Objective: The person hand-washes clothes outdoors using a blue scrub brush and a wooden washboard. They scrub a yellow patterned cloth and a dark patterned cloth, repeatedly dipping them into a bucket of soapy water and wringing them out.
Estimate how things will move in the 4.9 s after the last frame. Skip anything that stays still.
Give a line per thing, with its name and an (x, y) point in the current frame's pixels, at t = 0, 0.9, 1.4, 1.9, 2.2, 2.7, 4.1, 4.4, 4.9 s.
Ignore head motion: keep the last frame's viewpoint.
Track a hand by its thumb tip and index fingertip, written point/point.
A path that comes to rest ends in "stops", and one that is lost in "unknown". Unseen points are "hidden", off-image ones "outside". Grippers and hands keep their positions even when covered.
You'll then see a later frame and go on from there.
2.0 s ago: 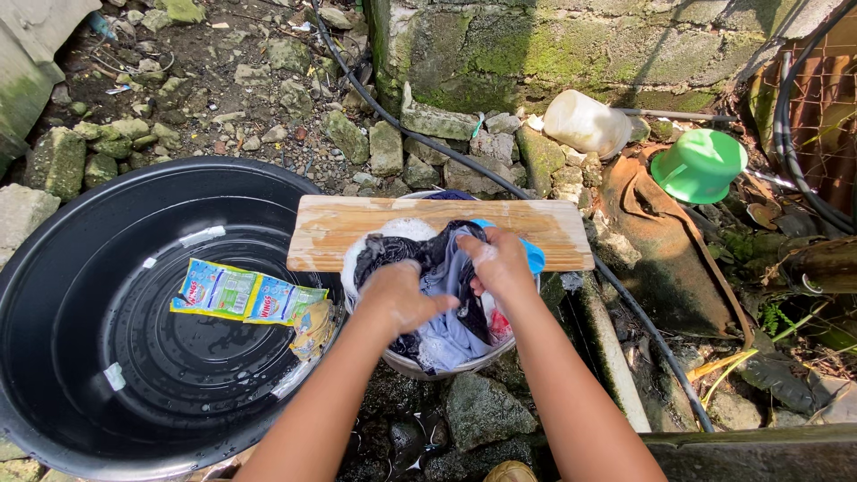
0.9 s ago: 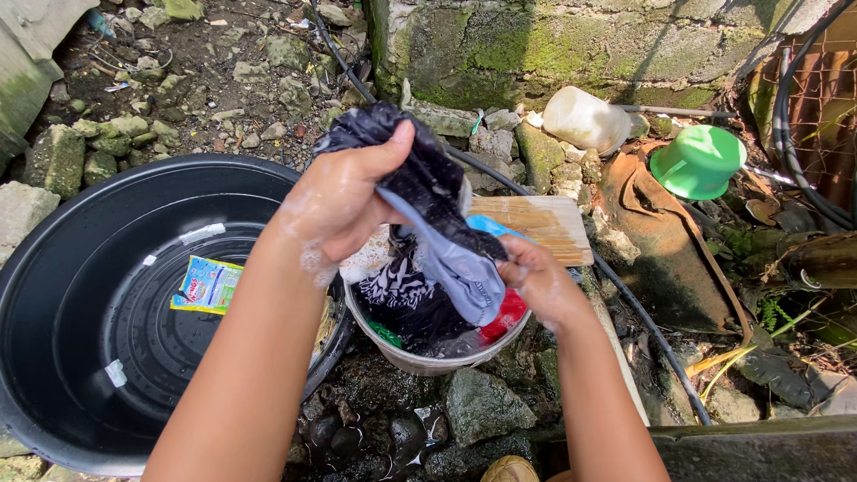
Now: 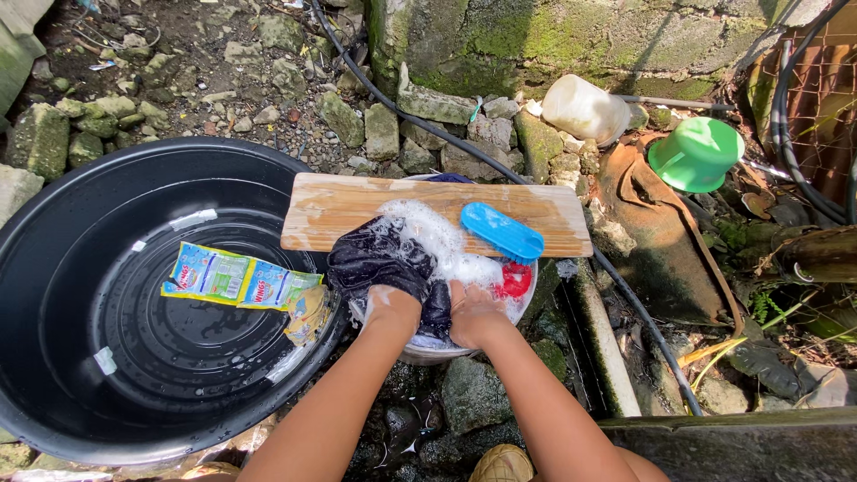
black and grey printed garment: (391, 265) (435, 223) (435, 252) (386, 249) (380, 245) (433, 259) (449, 165) (429, 250) (444, 233)
left hand: (407, 321)/(402, 316) (448, 178)/(451, 162) (385, 185)/(404, 185) (419, 213)/(431, 222) (419, 215)/(428, 218) (440, 190)/(442, 206) outside/(472, 3) (361, 104)/(417, 119) (428, 207)/(439, 209)
right hand: (462, 326)/(457, 285) (452, 312)/(445, 292) (512, 181)/(492, 168) (418, 204)/(440, 224) (425, 218)/(440, 239) (456, 241)/(465, 206) (449, 280)/(490, 275) (474, 233)/(474, 228) (411, 229)/(429, 225)

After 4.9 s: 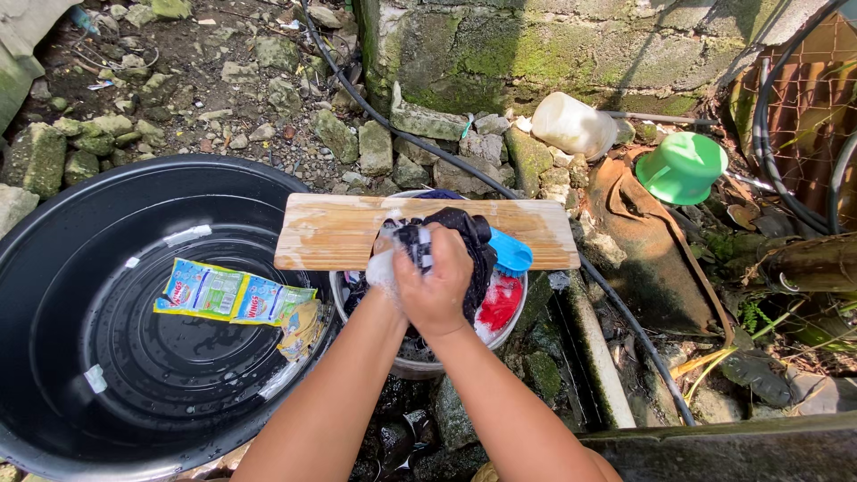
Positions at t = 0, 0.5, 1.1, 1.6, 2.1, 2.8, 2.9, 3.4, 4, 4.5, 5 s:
black and grey printed garment: (435, 248) (414, 256) (418, 272) (438, 273) (427, 263) (416, 215) (416, 228) (378, 264) (395, 269) (407, 275) (415, 262)
left hand: (420, 222)/(431, 224) (415, 241)/(416, 242) (417, 174)/(423, 197) (451, 229)/(440, 212) (453, 295)/(445, 280) (357, 89)/(385, 94) (330, 106)/(368, 109) (396, 245)/(399, 252) (388, 249)/(405, 247) (410, 199)/(427, 213) (462, 303)/(452, 265)
right hand: (401, 244)/(418, 240) (405, 252)/(424, 258) (423, 284)/(429, 242) (458, 207)/(452, 196) (439, 226)/(452, 152) (467, 255)/(482, 244) (477, 244)/(479, 226) (356, 300)/(370, 280) (388, 266)/(414, 258) (412, 266)/(422, 225) (443, 222)/(434, 202)

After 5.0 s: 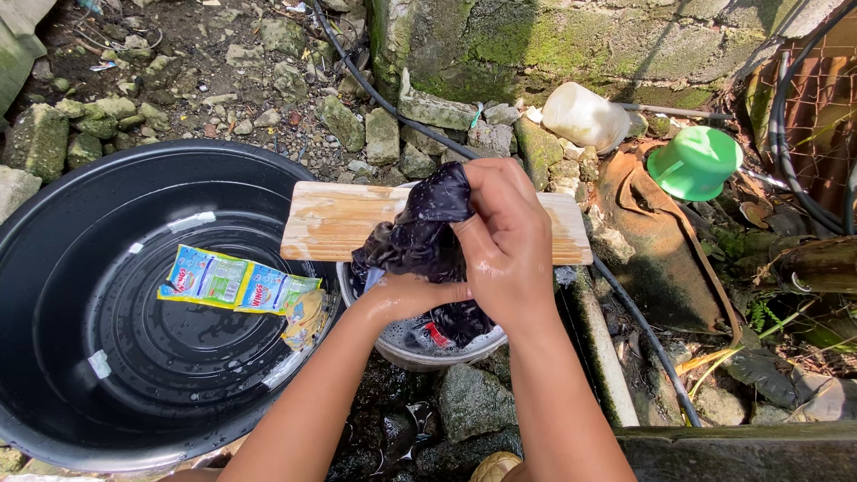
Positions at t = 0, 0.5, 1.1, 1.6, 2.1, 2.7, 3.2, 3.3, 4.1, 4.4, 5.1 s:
black and grey printed garment: (426, 252) (426, 258) (411, 239) (355, 253) (356, 254) (408, 266) (414, 273) (411, 259) (404, 249) (381, 229) (370, 255)
left hand: (471, 294)/(460, 256) (414, 195)/(429, 211) (318, 148)/(383, 163) (398, 237)/(413, 246) (410, 233)/(419, 242) (411, 194)/(426, 213) (421, 211)/(432, 222) (428, 237)/(419, 212) (397, 190)/(413, 191) (314, 149)/(357, 147) (418, 253)/(413, 262)
right hand: (459, 211)/(451, 190) (428, 277)/(485, 181) (484, 186)/(479, 195) (373, 242)/(401, 255) (390, 242)/(407, 269) (414, 261)/(425, 228) (406, 216)/(405, 213) (416, 200)/(417, 197) (416, 271)/(452, 184) (449, 229)/(450, 228) (439, 214)/(441, 229)

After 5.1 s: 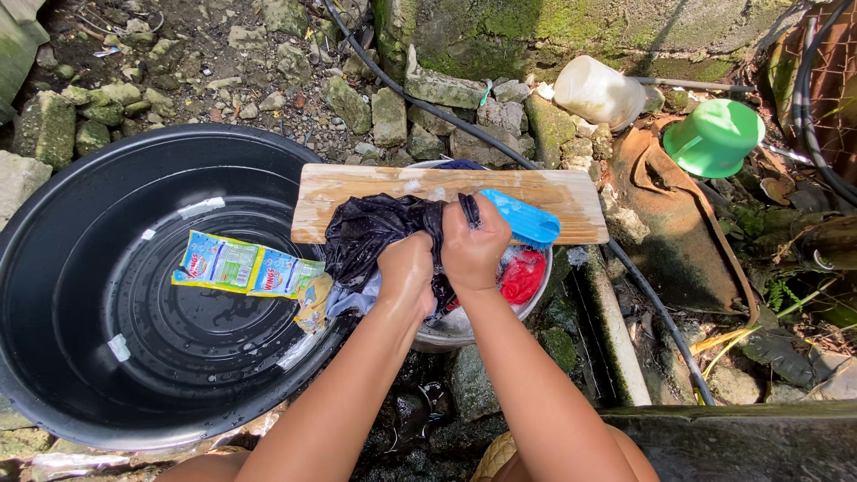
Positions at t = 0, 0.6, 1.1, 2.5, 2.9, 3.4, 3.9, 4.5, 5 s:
black and grey printed garment: (382, 241) (435, 246) (420, 235) (405, 259) (438, 248) (444, 255) (435, 233) (399, 251) (439, 252)
left hand: (430, 239)/(425, 248) (446, 200)/(455, 221) (430, 171)/(441, 161) (435, 303)/(430, 289) (483, 294)/(483, 260) (457, 210)/(466, 198) (397, 156)/(415, 169) (443, 207)/(442, 214) (419, 170)/(440, 180)
right hand: (452, 197)/(455, 214) (501, 195)/(520, 185) (458, 240)/(466, 212) (466, 308)/(462, 274) (504, 204)/(508, 174) (459, 274)/(460, 210) (465, 193)/(475, 167) (459, 197)/(467, 197) (480, 197)/(512, 173)

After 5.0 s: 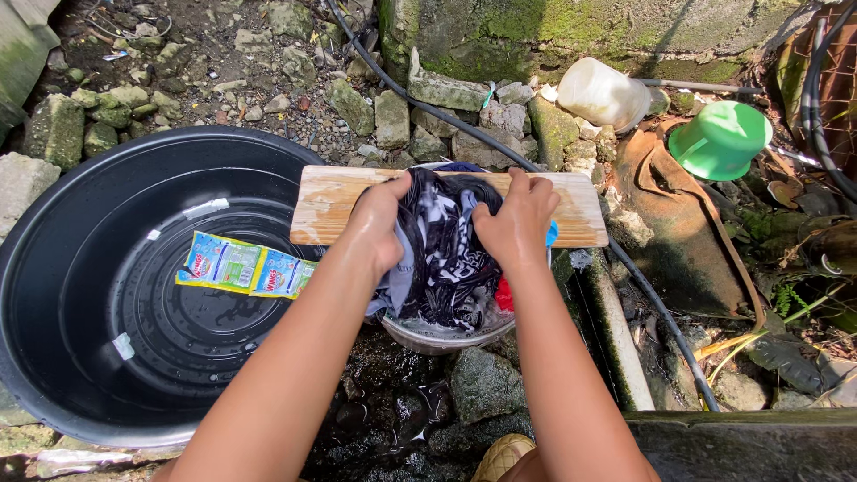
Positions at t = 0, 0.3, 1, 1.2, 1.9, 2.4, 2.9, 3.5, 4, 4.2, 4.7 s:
black and grey printed garment: (435, 254) (430, 270) (433, 259) (412, 237) (394, 233) (389, 238) (437, 264) (437, 247) (450, 268) (400, 263) (432, 283)
blue scrub brush: (550, 233) (550, 233) (550, 233) (550, 233) (550, 233) (550, 233) (550, 233) (550, 233) (550, 233) (550, 233) (509, 224)
left hand: (414, 173)/(435, 183) (438, 151)/(451, 188) (432, 224)/(432, 222) (422, 155)/(437, 144) (430, 181)/(448, 185) (443, 212)/(450, 223) (442, 208)/(435, 207) (383, 156)/(405, 174) (425, 215)/(452, 216) (442, 223)/(452, 230) (386, 249)/(363, 233)
right hand: (476, 200)/(507, 175) (419, 226)/(427, 207) (450, 241)/(446, 193) (422, 255)/(441, 204) (418, 191)/(426, 199) (449, 186)/(456, 225) (484, 219)/(500, 203) (532, 173)/(509, 168) (416, 214)/(407, 233) (442, 206)/(438, 231) (498, 250)/(499, 199)

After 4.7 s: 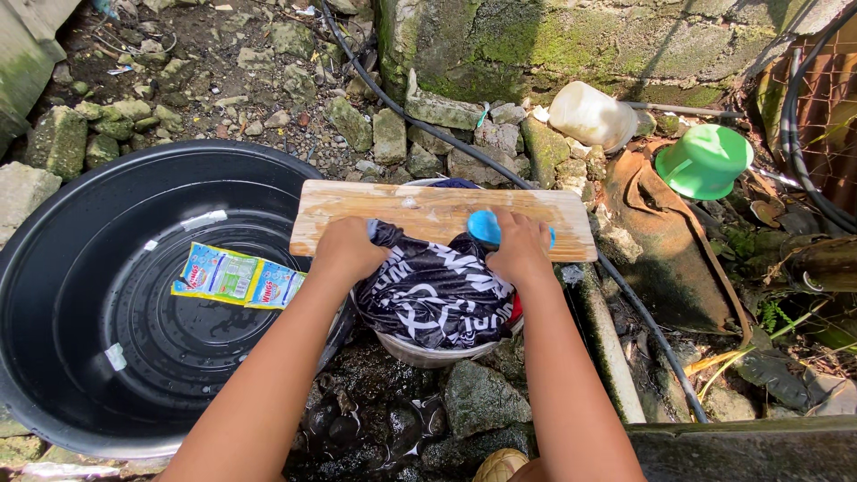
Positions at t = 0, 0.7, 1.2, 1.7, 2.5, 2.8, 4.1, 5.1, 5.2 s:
black and grey printed garment: (431, 288) (430, 292) (449, 279) (446, 284) (430, 296) (431, 296) (430, 260) (462, 257) (461, 259)
blue scrub brush: (506, 230) (457, 232) (527, 209) (520, 301) (481, 324) (485, 319) (539, 208) (383, 218) (404, 213)
left hand: (387, 253)/(364, 238) (421, 210)/(427, 210) (427, 264)/(422, 260) (430, 294)/(422, 263) (411, 304)/(415, 305) (400, 319)/(416, 304) (353, 212)/(338, 206) (349, 236)/(354, 211) (346, 237)/(352, 210)
right hand: (496, 257)/(497, 207) (456, 243)/(446, 199) (507, 218)/(519, 184) (501, 315)/(518, 269) (465, 340)/(467, 307) (467, 334)/(466, 292) (549, 165)/(533, 182) (384, 242)/(384, 218) (400, 238)/(403, 215)

